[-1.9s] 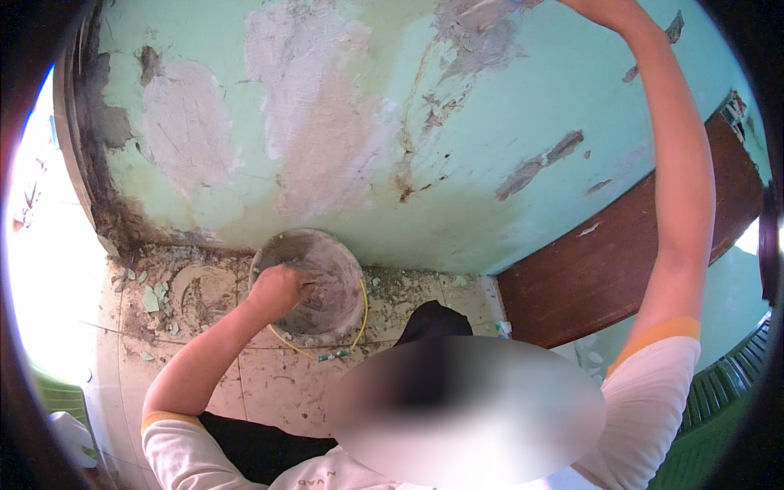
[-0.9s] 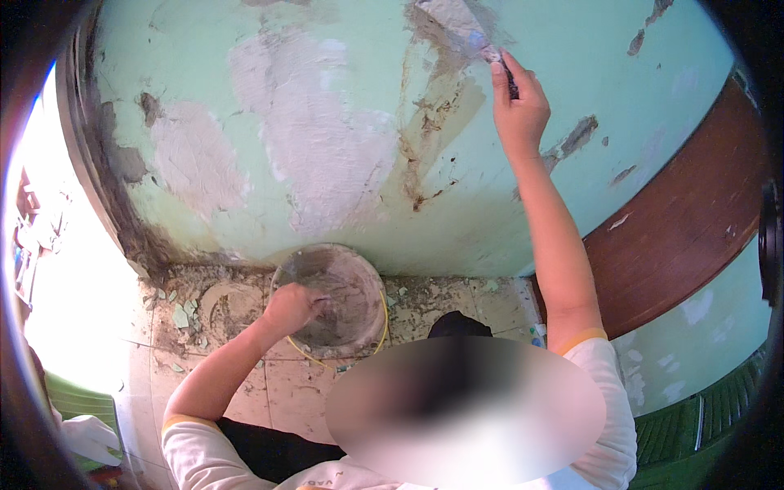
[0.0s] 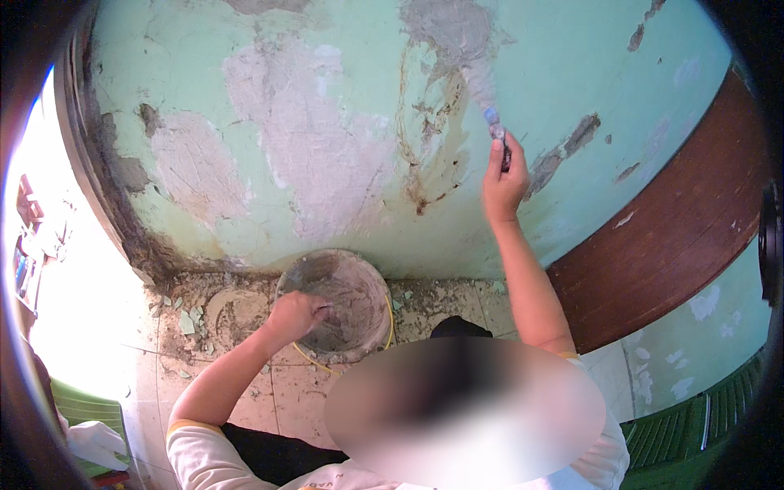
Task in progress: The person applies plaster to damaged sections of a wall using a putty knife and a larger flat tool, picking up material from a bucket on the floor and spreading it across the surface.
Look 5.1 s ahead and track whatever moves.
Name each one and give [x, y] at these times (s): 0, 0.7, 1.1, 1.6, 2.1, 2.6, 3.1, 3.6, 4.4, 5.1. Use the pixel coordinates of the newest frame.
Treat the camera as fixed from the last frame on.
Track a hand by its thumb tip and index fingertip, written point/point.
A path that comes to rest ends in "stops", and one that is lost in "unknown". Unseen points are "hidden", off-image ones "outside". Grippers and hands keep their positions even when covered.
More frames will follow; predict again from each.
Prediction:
wide putty knife with blue and black handle: [489, 110] [417, 214] [355, 292] [335, 298] [328, 295] [324, 295] [330, 285] [410, 183] [474, 84] [459, 68]
small plaster-caked scraper with dark handle: [325, 309] [319, 300] [302, 300] [305, 317] [306, 326] [307, 327] [305, 325] [305, 319] [306, 325] [305, 325]
left hand: [328, 311]/[326, 306] [316, 303]/[317, 295] [299, 303]/[297, 294] [299, 319]/[300, 309] [302, 327]/[302, 317] stops
right hand: [495, 139]/[503, 129] [439, 235]/[443, 224] [364, 287]/[371, 279] [344, 300]/[353, 297] [335, 297]/[345, 294] [332, 295]/[341, 293] [350, 291]/[356, 286] [424, 209]/[425, 205] [490, 110]/[473, 115] [482, 97]/[468, 110]

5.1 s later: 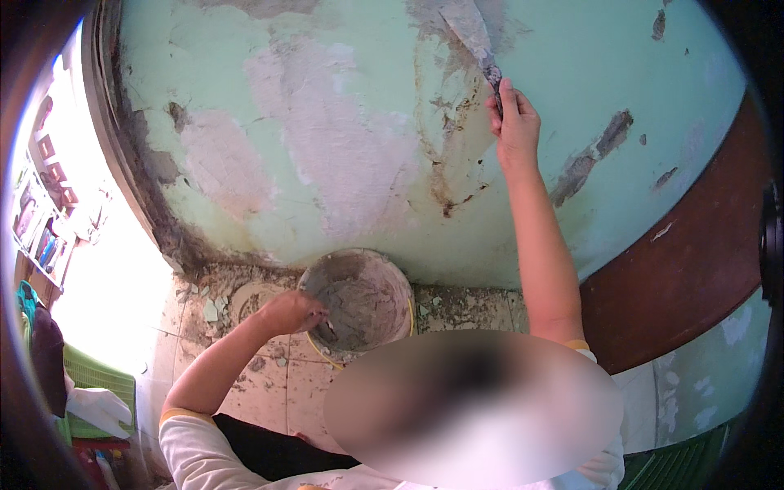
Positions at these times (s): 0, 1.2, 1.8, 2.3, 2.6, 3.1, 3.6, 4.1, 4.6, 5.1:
wide putty knife with blue and black handle: [483, 56] [516, 88] [480, 62] [455, 38] [514, 70] [525, 74] [516, 116] [459, 178] [373, 284] [383, 294]
small plaster-caked scraper with dark handle: [326, 322] [329, 317] [333, 317] [332, 318] [335, 316] [336, 314] [333, 317] [328, 309] [307, 293] [309, 302]
left hand: [321, 318]/[321, 312] [326, 317]/[327, 312] [329, 316]/[332, 308] [328, 314]/[331, 308] [329, 315]/[332, 308] [328, 313]/[332, 306] [328, 314]/[330, 307] [324, 309]/[326, 302] [309, 291]/[307, 287] [306, 280]/[300, 265]
right hand: [509, 85]/[496, 101] [536, 115]/[526, 127] [509, 90]/[503, 107] [491, 65]/[486, 85] [533, 98]/[524, 115] [540, 100]/[529, 114] [534, 141]/[524, 159] [484, 194]/[480, 212] [387, 282]/[397, 273] [391, 287]/[393, 285]

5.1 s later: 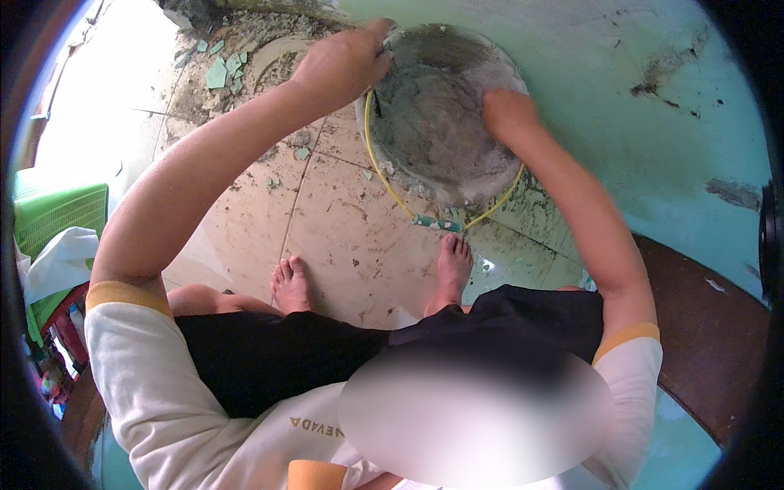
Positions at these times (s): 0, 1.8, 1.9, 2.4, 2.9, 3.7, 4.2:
wide putty knife with blue and black handle: [475, 113] [484, 126] [474, 126] [485, 124] [460, 129] [418, 129] [451, 123]
left hand: [385, 53]/[383, 29] [390, 58]/[381, 42] [389, 58]/[382, 42] [391, 57]/[381, 44] [388, 57]/[377, 44] [386, 59]/[374, 47] [386, 58]/[371, 48]
right hand: [492, 111]/[492, 109] [492, 120]/[501, 115] [485, 121]/[495, 115] [494, 120]/[505, 118] [465, 129]/[472, 124] [436, 131]/[436, 123] [479, 120]/[474, 122]

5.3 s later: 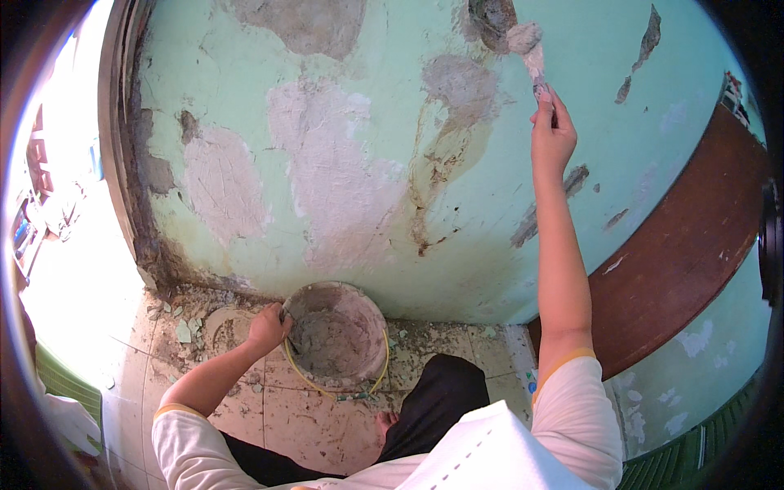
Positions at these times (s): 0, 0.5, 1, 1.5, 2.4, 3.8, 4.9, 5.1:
wide putty knife with blue and black handle: [535, 69] [508, 52] [502, 50] [501, 50] [510, 51] [496, 73] [512, 52] [489, 43]
right hand: [545, 97]/[546, 89] [509, 95]/[516, 73] [500, 89]/[505, 71] [502, 86]/[504, 69] [515, 90]/[516, 71] [503, 110]/[504, 91] [513, 91]/[517, 72] [486, 76]/[492, 56]

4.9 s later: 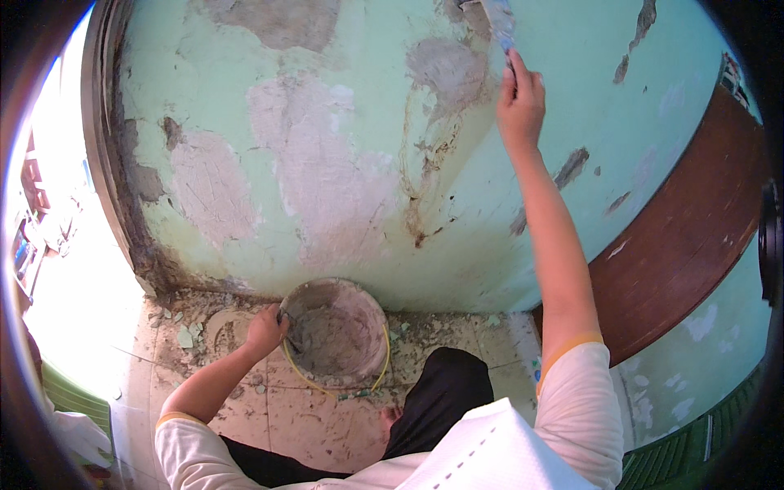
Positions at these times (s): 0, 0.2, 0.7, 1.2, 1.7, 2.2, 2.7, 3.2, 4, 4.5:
wide putty knife with blue and black handle: [503, 32] [479, 24] [472, 53] [491, 46] [500, 44] [381, 205] [341, 319] [341, 326] [320, 348] [322, 343]
right hand: [507, 73]/[511, 53] [477, 58]/[483, 37] [464, 89]/[474, 70] [483, 82]/[493, 67] [489, 73]/[500, 58] [399, 233]/[398, 220] [355, 322]/[356, 319] [348, 323]/[351, 320] [330, 345]/[334, 339] [333, 338]/[334, 333]

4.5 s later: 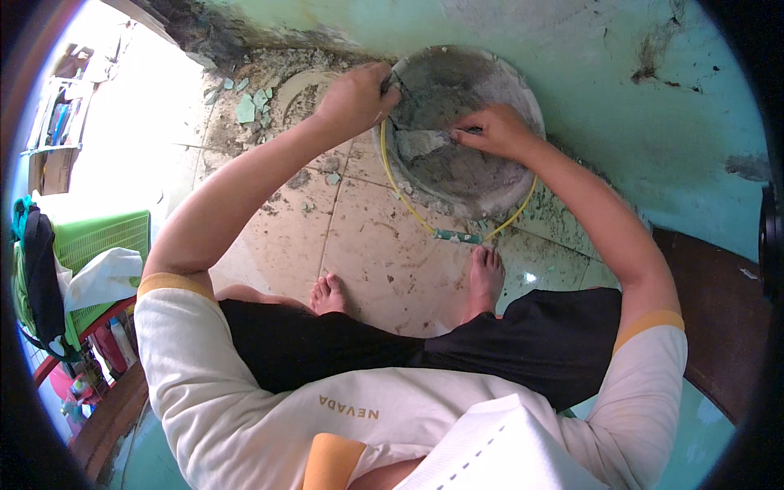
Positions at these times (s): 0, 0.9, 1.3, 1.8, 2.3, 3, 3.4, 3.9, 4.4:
right hand: [457, 138]/[459, 129] [716, 71]/[695, 49] unknown

